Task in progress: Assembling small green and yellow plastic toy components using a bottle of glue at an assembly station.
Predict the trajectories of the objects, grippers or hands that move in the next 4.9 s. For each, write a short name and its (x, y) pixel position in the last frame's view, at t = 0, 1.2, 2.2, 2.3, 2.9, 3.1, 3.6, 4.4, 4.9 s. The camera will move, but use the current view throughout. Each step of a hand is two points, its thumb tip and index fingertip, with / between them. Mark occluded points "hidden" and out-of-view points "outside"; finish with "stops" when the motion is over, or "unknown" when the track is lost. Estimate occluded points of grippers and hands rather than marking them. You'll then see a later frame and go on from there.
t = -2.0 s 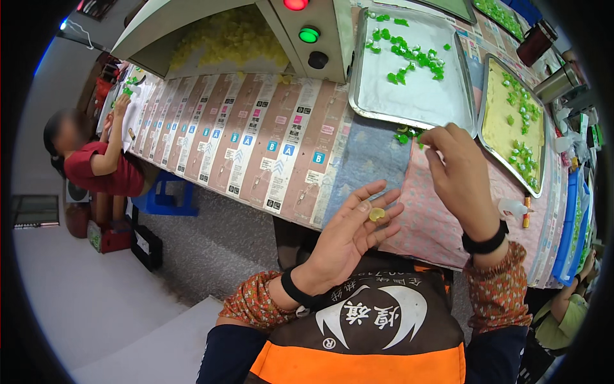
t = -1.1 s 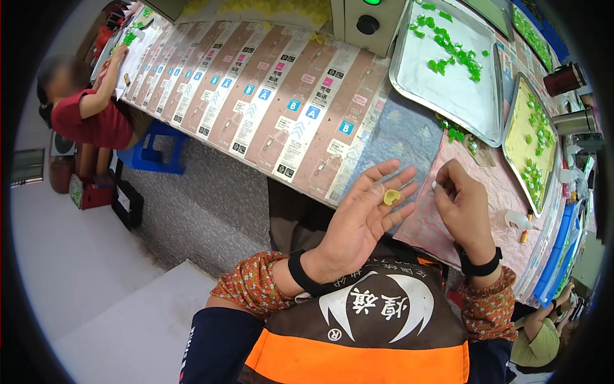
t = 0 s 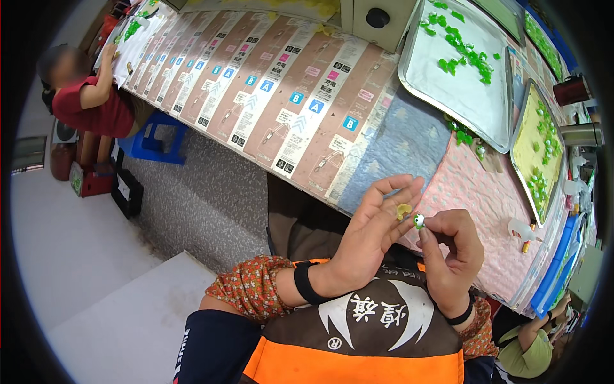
yellow plastic half shell: (403, 210) (405, 217) (412, 229) (413, 229) (411, 232) (410, 230) (410, 235) (412, 218) (410, 218)
green and white toy figure: (419, 222) (409, 217) (418, 228) (418, 228) (415, 231) (415, 229) (414, 233) (419, 218) (416, 218)
left hand: (396, 206)/(405, 179) (401, 211)/(406, 180) (404, 226)/(416, 211) (404, 227)/(417, 214) (406, 236)/(415, 224) (406, 232)/(415, 220) (405, 237)/(410, 226) (403, 214)/(409, 207) (402, 210)/(406, 208)
right hand: (427, 233)/(433, 227) (414, 229)/(422, 225) (422, 238)/(433, 237) (421, 237)/(432, 236) (420, 238)/(428, 239) (421, 238)/(428, 237) (421, 243)/(428, 241) (425, 230)/(427, 217) (423, 230)/(422, 213)

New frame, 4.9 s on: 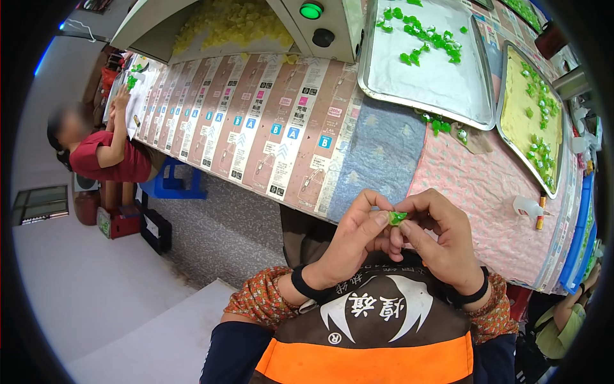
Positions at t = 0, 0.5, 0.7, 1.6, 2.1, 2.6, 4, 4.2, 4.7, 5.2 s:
yellow plastic half shell: (392, 219) (393, 216) (392, 217) (394, 231) (395, 232) (396, 233) (394, 237) stops
green and white toy figure: (398, 218) (398, 214) (396, 215) (400, 229) (402, 230) (402, 230) (400, 234) stops
left hand: (382, 213)/(389, 210) (383, 211)/(388, 210) (383, 210)/(388, 208) (388, 221)/(384, 220) (391, 222)/(384, 220) (391, 223)/(384, 221) (390, 239)/(382, 223) (387, 237)/(382, 225) stops
right hand: (407, 228)/(403, 213) (407, 224)/(404, 205) (407, 225)/(405, 206) (402, 236)/(404, 226) (403, 237)/(405, 228) (404, 238)/(406, 229) (403, 244)/(406, 234) (401, 246)/(405, 235) stops

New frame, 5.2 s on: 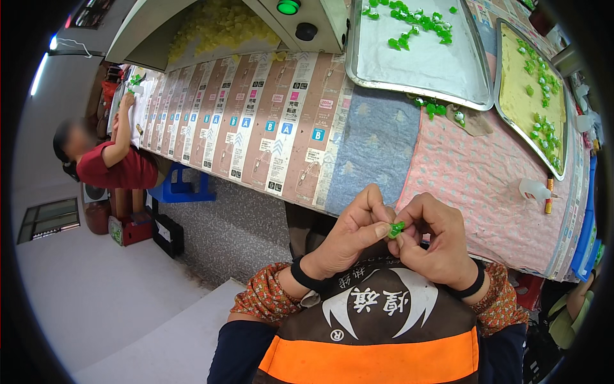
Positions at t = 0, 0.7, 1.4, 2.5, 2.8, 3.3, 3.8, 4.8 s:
yellow plastic half shell: (391, 231) (389, 220) (388, 212) (387, 214) (399, 215) hidden hidden hidden
green and white toy figure: (397, 228) (394, 219) (393, 212) (392, 213) (404, 216) hidden hidden hidden
left hand: (387, 223)/(381, 217) (383, 225)/(380, 205) (381, 211)/(385, 199) (386, 225)/(385, 201) (398, 227)/(401, 198) (381, 207)/(390, 194) (284, 148)/(286, 126) (310, 5)/outside
right hand: (400, 238)/(403, 228) (405, 226)/(403, 215) (406, 217)/(406, 211) (405, 220)/(404, 215) (419, 221)/(418, 217) (568, 160)/(566, 164) (565, 180)/(563, 187) (531, 192)/(531, 184)

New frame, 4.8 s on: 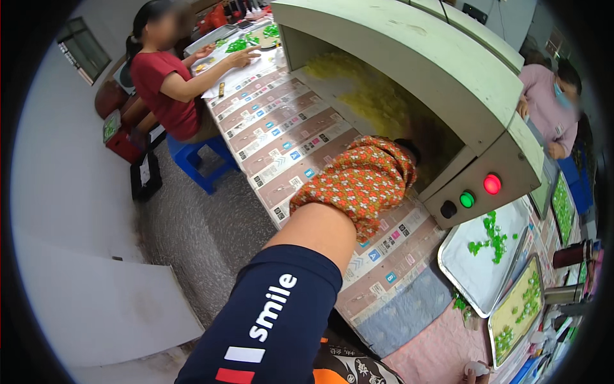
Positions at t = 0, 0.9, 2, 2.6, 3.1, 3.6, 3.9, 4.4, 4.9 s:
white glue bottle: (476, 369) (472, 381) outside (471, 379) (469, 376) (459, 371) (448, 368) (444, 377) outside
yellow plastic half shell: hidden hidden hidden hidden hidden (436, 366) (422, 364) (410, 353) (407, 356)
left hand: (443, 153)/(441, 132) (387, 127)/(390, 124) (460, 312)/(467, 311) (454, 327)/(463, 325) (457, 343)/(464, 339) (433, 368)/(438, 361) (418, 365)/(425, 357) (406, 353)/(414, 347) (401, 357)/(412, 349)
right hand: (473, 370)/(475, 366) (465, 382)/(472, 375) outside (457, 378)/(466, 372) (457, 371)/(464, 364) (442, 366)/(451, 361) (429, 364)/(438, 358) (427, 379)/(445, 362) outside/(431, 383)

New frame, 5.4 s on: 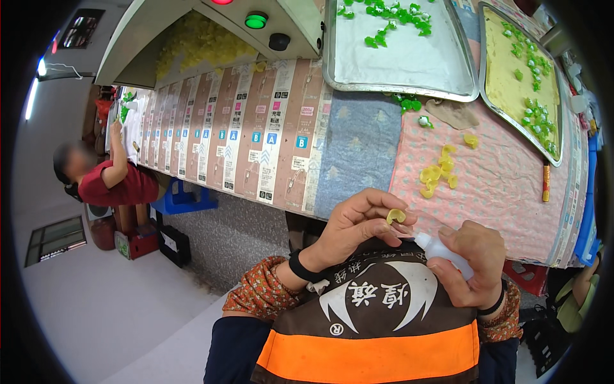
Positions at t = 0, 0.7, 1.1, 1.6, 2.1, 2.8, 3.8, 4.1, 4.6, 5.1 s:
white glue bottle: (445, 257) (445, 252) (455, 252) (448, 250) (452, 248) (447, 253) (432, 246) (430, 246) stops
yellow plastic half shell: (395, 217) (396, 219) (395, 213) (393, 212) (391, 208) (382, 200) (379, 197) (378, 196) (381, 195) (381, 192)
left hand: (385, 222)/(398, 204) (384, 220)/(399, 206) (386, 214)/(396, 205) (386, 219)/(391, 202) (382, 209)/(395, 202) (368, 205)/(388, 188) (363, 205)/(380, 184) (364, 206)/(379, 182) (371, 206)/(380, 183) (371, 200)/(379, 186)
right hand: (429, 263)/(444, 238) (428, 260)/(443, 236) (437, 259)/(453, 233) (432, 256)/(446, 234) (434, 255)/(450, 231) (428, 260)/(449, 233) (412, 253)/(430, 230) (411, 254)/(429, 230) (412, 250)/(431, 227) (415, 244)/(431, 222)

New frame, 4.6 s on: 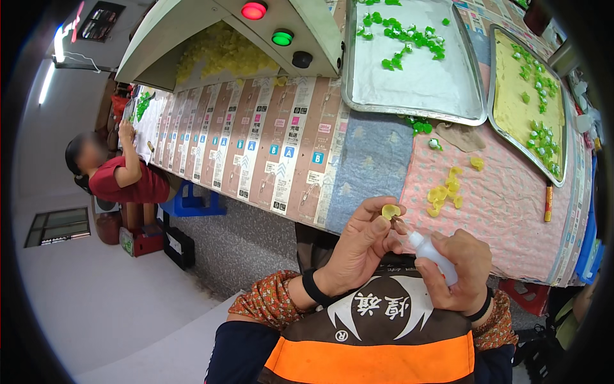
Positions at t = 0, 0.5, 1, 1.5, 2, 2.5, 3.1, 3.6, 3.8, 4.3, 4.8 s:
white glue bottle: (435, 258) (434, 256) (433, 255) (513, 213) (523, 195) (521, 199) (521, 197) (513, 201) stops
green and white toy figure: (436, 144) (436, 144) (436, 144) (436, 144) (436, 144) (436, 144) (436, 144) (436, 144) (436, 144) (438, 145) (431, 198)
left hand: (380, 221)/(389, 200) (381, 216)/(389, 203) (384, 215)/(388, 201) (382, 215)/(386, 202) (390, 228)/(388, 209) (380, 224)/(384, 213) (378, 228)/(381, 213) (378, 228)/(380, 210) (375, 225)/(380, 208) (378, 230)/(385, 209) (379, 217)/(383, 199)
right hand: (417, 264)/(435, 243) (420, 259)/(435, 238) (420, 258)/(435, 234) (511, 214)/(523, 185) (520, 199)/(529, 182) (518, 204)/(526, 185) (519, 205)/(525, 185) (532, 207)/(537, 189) (468, 168)/(468, 153) (447, 147)/(444, 137) (437, 201)/(436, 196)

